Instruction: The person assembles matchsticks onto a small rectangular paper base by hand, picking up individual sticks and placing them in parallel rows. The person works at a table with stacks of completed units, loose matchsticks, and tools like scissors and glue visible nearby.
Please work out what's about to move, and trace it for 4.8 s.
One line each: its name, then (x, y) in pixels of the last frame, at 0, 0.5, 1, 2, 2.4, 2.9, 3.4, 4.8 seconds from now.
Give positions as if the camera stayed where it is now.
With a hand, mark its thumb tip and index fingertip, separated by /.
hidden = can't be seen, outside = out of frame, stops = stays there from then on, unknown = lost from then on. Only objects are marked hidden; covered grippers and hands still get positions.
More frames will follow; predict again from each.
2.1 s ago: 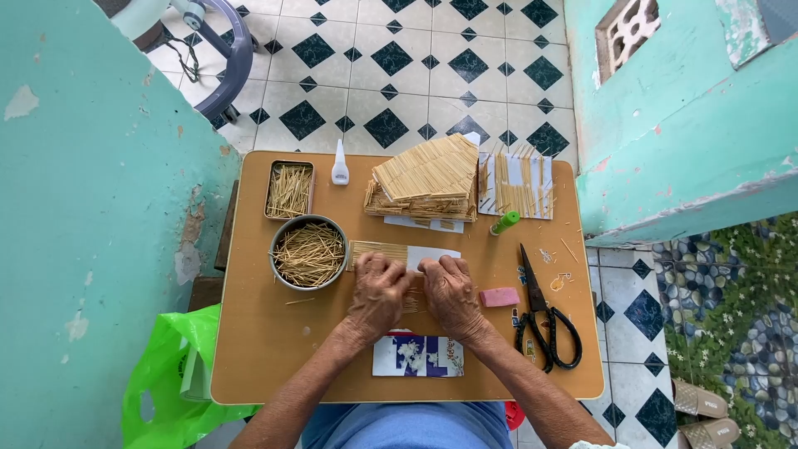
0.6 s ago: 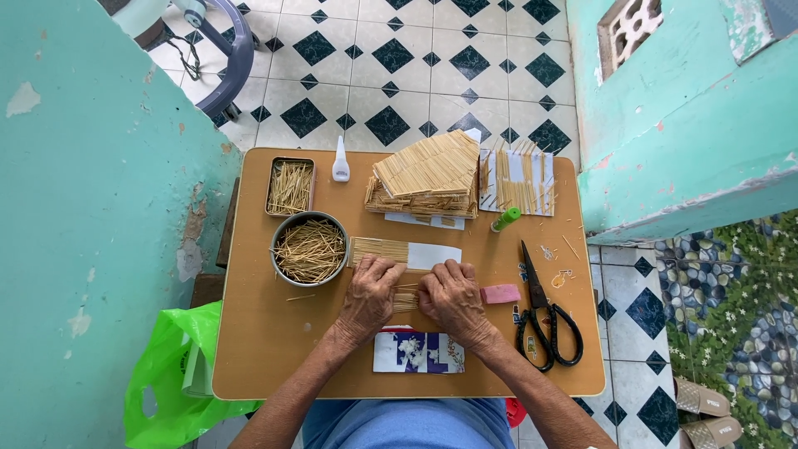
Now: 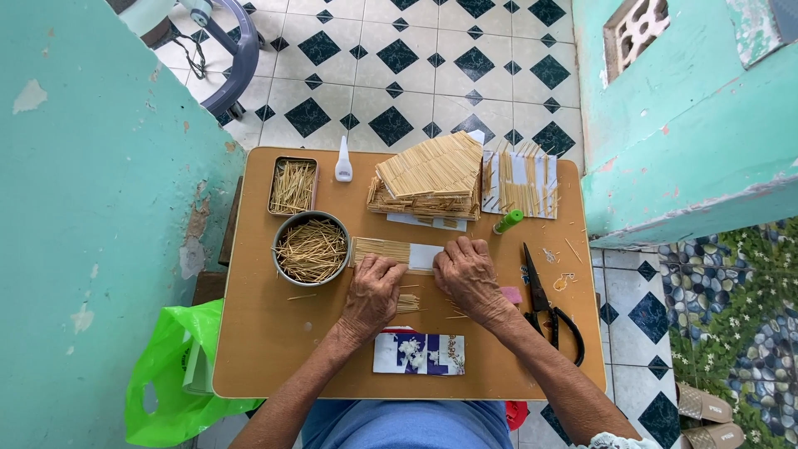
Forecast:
left hand: (393, 278)/(407, 271) (396, 277)/(407, 272) (400, 279)/(409, 271) (407, 282)/(415, 272) (406, 282)/(415, 271) (407, 286)/(422, 274) (398, 280)/(414, 271) (372, 304)/(389, 296)
right hand: (439, 267)/(445, 266) (437, 268)/(443, 267) (433, 269)/(441, 268) (458, 267)/(443, 255) (447, 282)/(427, 266) (449, 288)/(427, 267) (443, 276)/(432, 261) (430, 289)/(421, 287)

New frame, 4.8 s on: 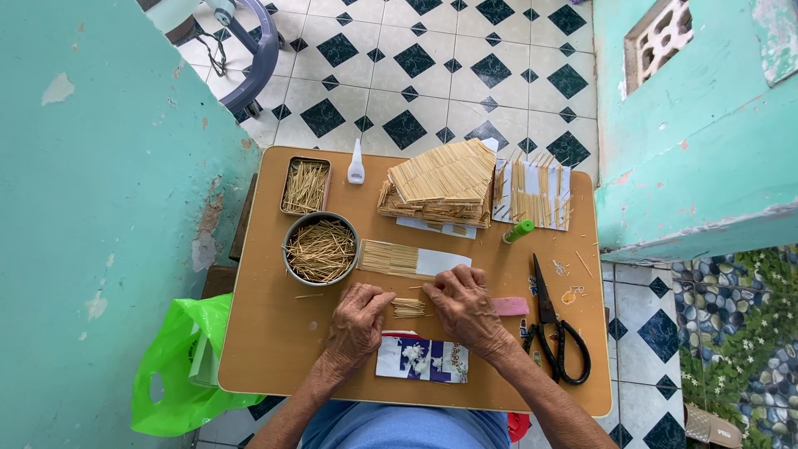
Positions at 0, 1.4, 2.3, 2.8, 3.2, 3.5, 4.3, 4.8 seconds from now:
left hand: (376, 306)/(394, 299) (390, 293)/(404, 285) (408, 275)/(409, 273) (408, 274)/(411, 273) (414, 273)/(415, 277) (413, 274)/(415, 278) (421, 281)/(421, 280) (416, 289)/(421, 281)
right hand: (435, 295)/(426, 292) (446, 280)/(439, 274) (444, 284)/(436, 276) (443, 285)/(436, 278) (443, 282)/(435, 276) (442, 281)/(436, 276) (442, 281)/(434, 280) (457, 280)/(440, 261)

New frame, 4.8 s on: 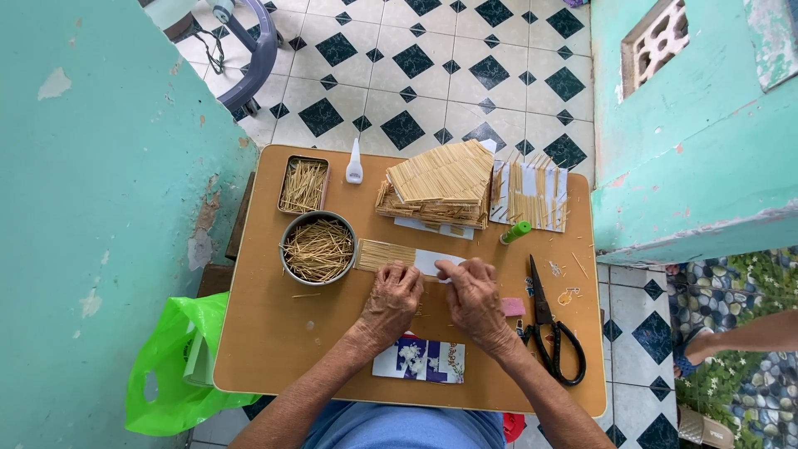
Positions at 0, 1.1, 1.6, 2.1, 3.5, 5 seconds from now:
left hand: (414, 290)/(419, 282) (404, 287)/(414, 283) (405, 297)/(421, 274) (404, 297)/(421, 272) (403, 293)/(417, 268) (336, 334)/(343, 320)
right hand: (455, 281)/(438, 262) (444, 295)/(421, 273) (456, 290)/(442, 262) (449, 285)/(435, 259) (441, 283)/(427, 262) (419, 302)/(414, 290)

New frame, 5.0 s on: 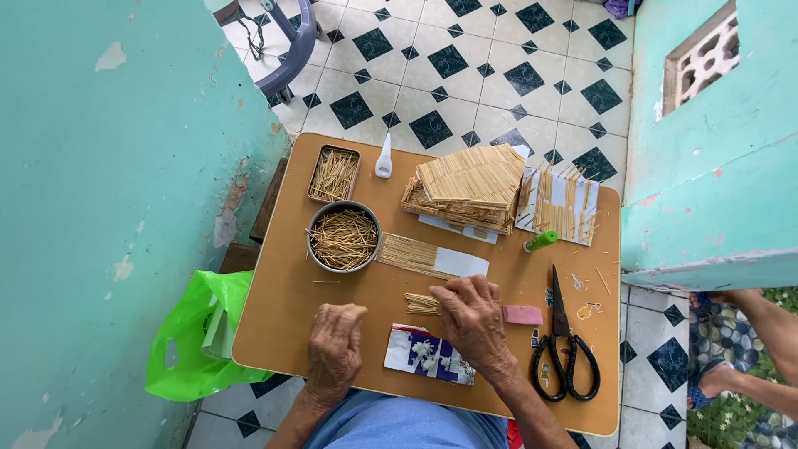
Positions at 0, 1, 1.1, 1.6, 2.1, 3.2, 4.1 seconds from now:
single matchstick: hidden (426, 283) (426, 283) (425, 291) (444, 285) (442, 272) (449, 274)
left hand: (353, 322)/(361, 308) (415, 289)/(418, 286) (415, 289)/(415, 291) (416, 288)/(416, 294) (414, 288)/(416, 290) (428, 269)/(436, 268) (429, 272)/(432, 276)
right hand: (438, 299)/(434, 286) (463, 285)/(448, 278) (461, 285)/(448, 278) (428, 288)/(435, 292) (455, 285)/(457, 289) (453, 268)/(456, 270) (472, 270)/(461, 263)

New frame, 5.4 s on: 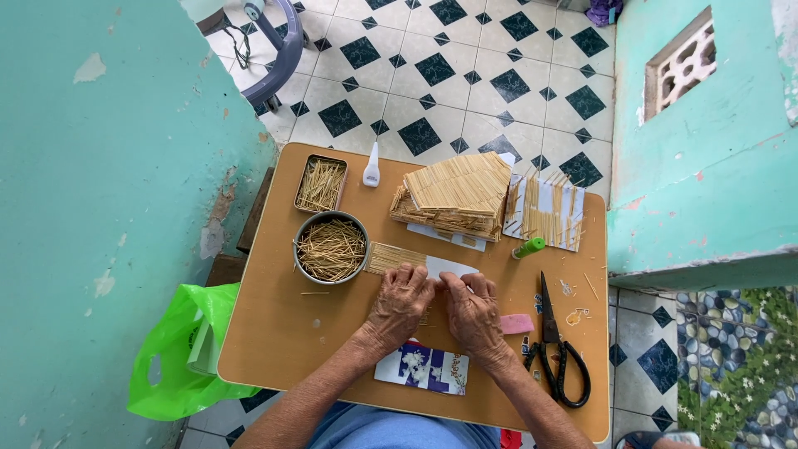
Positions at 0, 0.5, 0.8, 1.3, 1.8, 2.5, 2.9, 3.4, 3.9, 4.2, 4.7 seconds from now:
green plastic bag: (182, 352) (182, 352) (182, 352) (186, 352) (178, 357) (182, 359) (183, 358) (183, 355) (173, 360) (183, 363) (170, 364)
left hand: (423, 293)/(431, 285) (424, 297)/(430, 287) (370, 320)/(365, 307) (191, 354)/(197, 330) (200, 314)/(208, 318) (207, 312)/(213, 316) (201, 311)/(206, 315) (198, 297)/(203, 301) (185, 325)/(191, 329) (173, 350)/(176, 337) (95, 351)/(106, 330)
right hand: (455, 291)/(443, 274) (451, 297)/(437, 274) (449, 292)/(445, 272) (447, 288)/(446, 275) (452, 291)/(442, 280) (451, 292)/(451, 279) (458, 295)/(457, 285) (460, 298)/(458, 289) (454, 295)/(453, 288) (455, 298)/(452, 291) (459, 301)/(454, 294)

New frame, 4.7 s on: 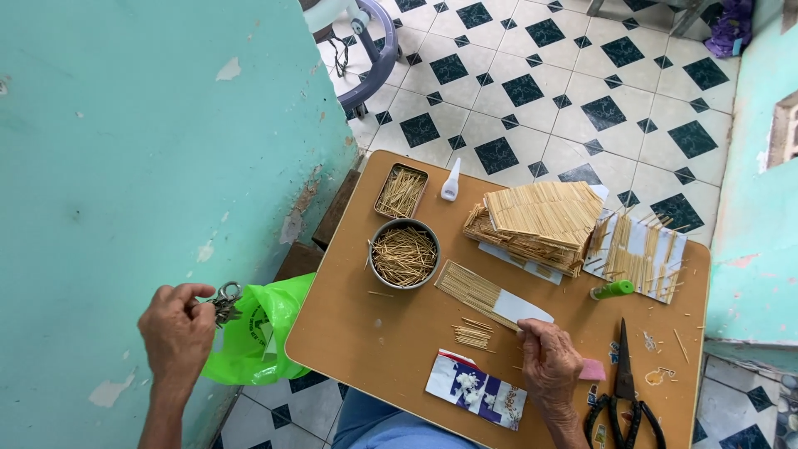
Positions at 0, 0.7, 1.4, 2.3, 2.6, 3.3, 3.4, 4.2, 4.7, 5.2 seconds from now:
bunch of metal keys: (224, 306) (377, 421) hidden hidden hidden hidden hidden hidden hidden hidden
left hand: (197, 308)/(208, 292) (369, 424)/(371, 413) (397, 408)/(403, 385) unknown
right hand: (526, 330)/(522, 322) (408, 413)/(400, 406) (482, 382)/(476, 372) (493, 335)/(492, 324) (480, 323)/(483, 317) (484, 326)/(485, 329) (496, 325)/(496, 326) (522, 327)/(523, 329) (535, 322)/(521, 312) (525, 320)/(518, 320)

